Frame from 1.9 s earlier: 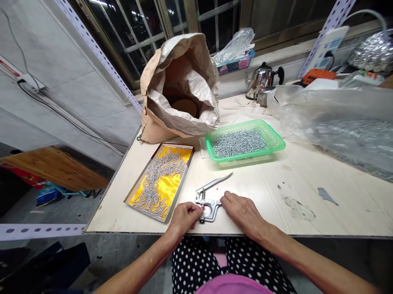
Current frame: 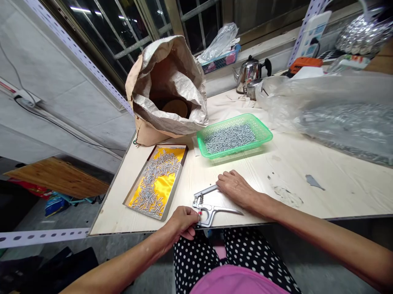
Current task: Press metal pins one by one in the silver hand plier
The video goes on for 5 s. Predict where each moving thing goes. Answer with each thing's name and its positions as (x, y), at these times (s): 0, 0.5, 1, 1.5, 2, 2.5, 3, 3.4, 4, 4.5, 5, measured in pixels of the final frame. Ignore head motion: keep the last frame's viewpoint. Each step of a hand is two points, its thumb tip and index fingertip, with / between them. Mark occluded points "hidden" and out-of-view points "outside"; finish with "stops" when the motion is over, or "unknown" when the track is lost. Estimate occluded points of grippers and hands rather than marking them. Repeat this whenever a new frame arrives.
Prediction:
silver hand plier: (210, 207) (211, 207) (213, 196) (213, 193) (200, 199) (199, 192) (200, 202) (200, 202) (202, 199) stops
small metal pin: (200, 218) (202, 215) hidden hidden hidden hidden (167, 175) hidden hidden hidden hidden
small metal pin: hidden hidden hidden hidden hidden hidden hidden hidden (179, 191) (194, 206) (194, 211)
left hand: (203, 218)/(199, 220) (203, 212)/(200, 210) (216, 202)/(212, 188) (215, 198)/(211, 185) (240, 224)/(232, 200) (241, 226)/(228, 196) (233, 228)/(228, 203) (164, 177)/(164, 182) (176, 189)/(176, 191) (194, 204)/(192, 211) (199, 211)/(191, 216)
right hand: (218, 189)/(221, 189) (221, 211)/(219, 195) (222, 199)/(217, 185) (220, 194)/(216, 182) (212, 172)/(213, 174) (193, 209)/(196, 212) (174, 179)/(169, 180) (212, 160)/(211, 153) (216, 201)/(216, 203) stops

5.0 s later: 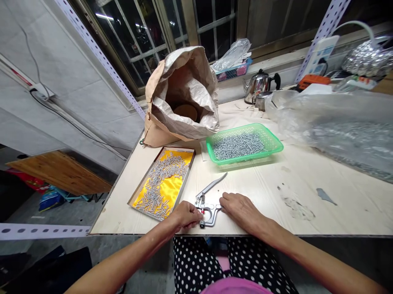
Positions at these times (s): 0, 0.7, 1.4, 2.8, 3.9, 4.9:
silver hand plier: (212, 205) (214, 210) (215, 210) (210, 203) (216, 202) (221, 199)
small metal pin: (203, 216) (204, 223) (204, 223) hidden (200, 164) hidden
left hand: (208, 217)/(199, 221) (211, 224)/(200, 229) (206, 220)/(200, 227) (236, 219)/(232, 197) (246, 215)/(246, 205) (175, 180)/(177, 184)
right hand: (224, 206)/(225, 209) (227, 216)/(215, 183) (228, 214)/(224, 197) (231, 197)/(226, 185) (202, 167)/(200, 168) (227, 207)/(221, 196)

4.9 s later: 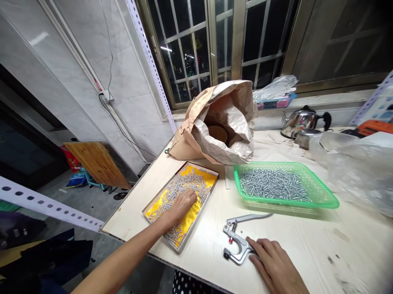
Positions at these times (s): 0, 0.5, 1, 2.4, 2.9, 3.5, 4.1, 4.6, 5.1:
small metal pin: hidden (202, 209) (189, 210) (180, 207) (212, 236) (231, 244) (233, 251) (233, 260) (233, 263)
left hand: (195, 200)/(195, 205) (200, 209)/(200, 212) (192, 213)/(191, 213) (181, 213)/(178, 207) (217, 235)/(212, 234) (237, 245)/(226, 248) (242, 257)/(229, 254) (244, 267)/(229, 265) (245, 269)/(228, 270)
right hand: (252, 257)/(246, 239) (204, 212)/(203, 209) (190, 206)/(189, 212) (186, 202)/(180, 202) (237, 228)/(232, 226) (262, 251)/(255, 247) (263, 253)/(258, 253) (260, 268)/(251, 220) (259, 266)/(253, 228)

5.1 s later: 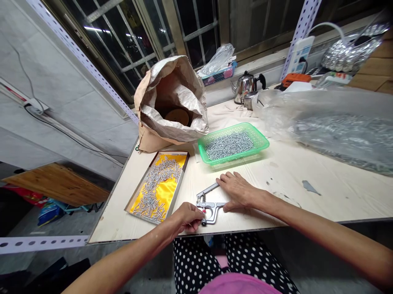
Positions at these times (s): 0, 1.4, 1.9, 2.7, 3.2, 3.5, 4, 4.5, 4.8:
silver hand plier: (214, 204) (221, 198) (209, 200) (204, 203) (207, 202) (210, 201) stops
small metal pin: (204, 216) hidden hidden (180, 196) hidden hidden hidden hidden hidden
small metal pin: hidden hidden hidden hidden hidden hidden (181, 191) (189, 199) (191, 199)
left hand: (212, 215)/(202, 222) (224, 201)/(219, 196) (240, 225)/(235, 204) (244, 228)/(236, 203) (169, 179)/(170, 183) (171, 177)/(173, 181) (178, 192)/(180, 194) (184, 207)/(189, 212) (186, 205)/(189, 208)
right hand: (225, 210)/(218, 185) (229, 197)/(229, 195) (226, 176)/(229, 178) (186, 196)/(182, 199) (218, 189)/(213, 184) (222, 205)/(219, 202) (222, 202)/(223, 204) stops

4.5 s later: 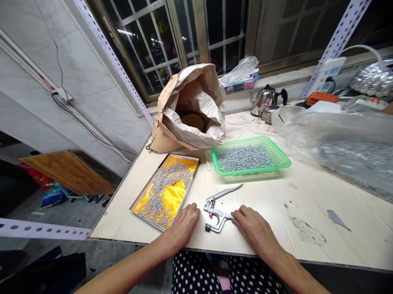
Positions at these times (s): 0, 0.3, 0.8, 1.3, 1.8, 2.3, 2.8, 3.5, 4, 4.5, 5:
silver hand plier: (222, 214) (222, 213) (222, 213) (223, 213) (222, 212) (222, 212) (221, 215) (220, 216) (221, 220) stops
small metal pin: (198, 208) (200, 208) (204, 209) (208, 216) (210, 219) (211, 220) (210, 224) (209, 226) (208, 230) stops
left hand: (192, 216)/(197, 222) (194, 214)/(197, 218) (197, 218)/(200, 218) (208, 216)/(207, 219) (217, 218)/(208, 222) (214, 221)/(207, 226) (218, 225)/(205, 230) (215, 226)/(206, 230) (214, 230)/(207, 230) (209, 232)/(207, 233) (208, 233)/(207, 234)
right hand: (236, 218)/(236, 222) (235, 218)/(236, 221) (234, 218)/(236, 220) (234, 219)/(235, 220) (235, 217)/(236, 220) (236, 218)/(236, 221) (237, 227)/(229, 190) (235, 221)/(231, 197) (237, 195)/(237, 198) (237, 192)/(236, 194) (239, 196)/(238, 199)

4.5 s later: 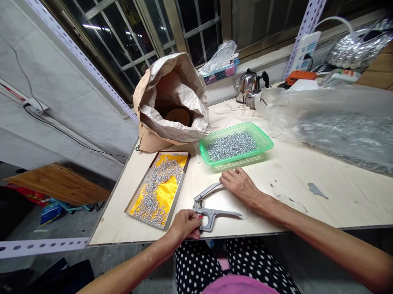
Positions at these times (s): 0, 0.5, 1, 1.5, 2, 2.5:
silver hand plier: (211, 211) (213, 212) (212, 212) (212, 212) (217, 211) (224, 200)
left hand: (202, 222)/(200, 223) (201, 223)/(200, 224) (201, 223)/(200, 224) (204, 222)/(201, 224) (215, 223)/(215, 205) (227, 205)/(225, 198)
right hand: (224, 180)/(224, 182) (227, 184)/(227, 187) (225, 218)/(220, 188) (229, 218)/(222, 192) (226, 215)/(225, 202) (232, 201)/(231, 197)

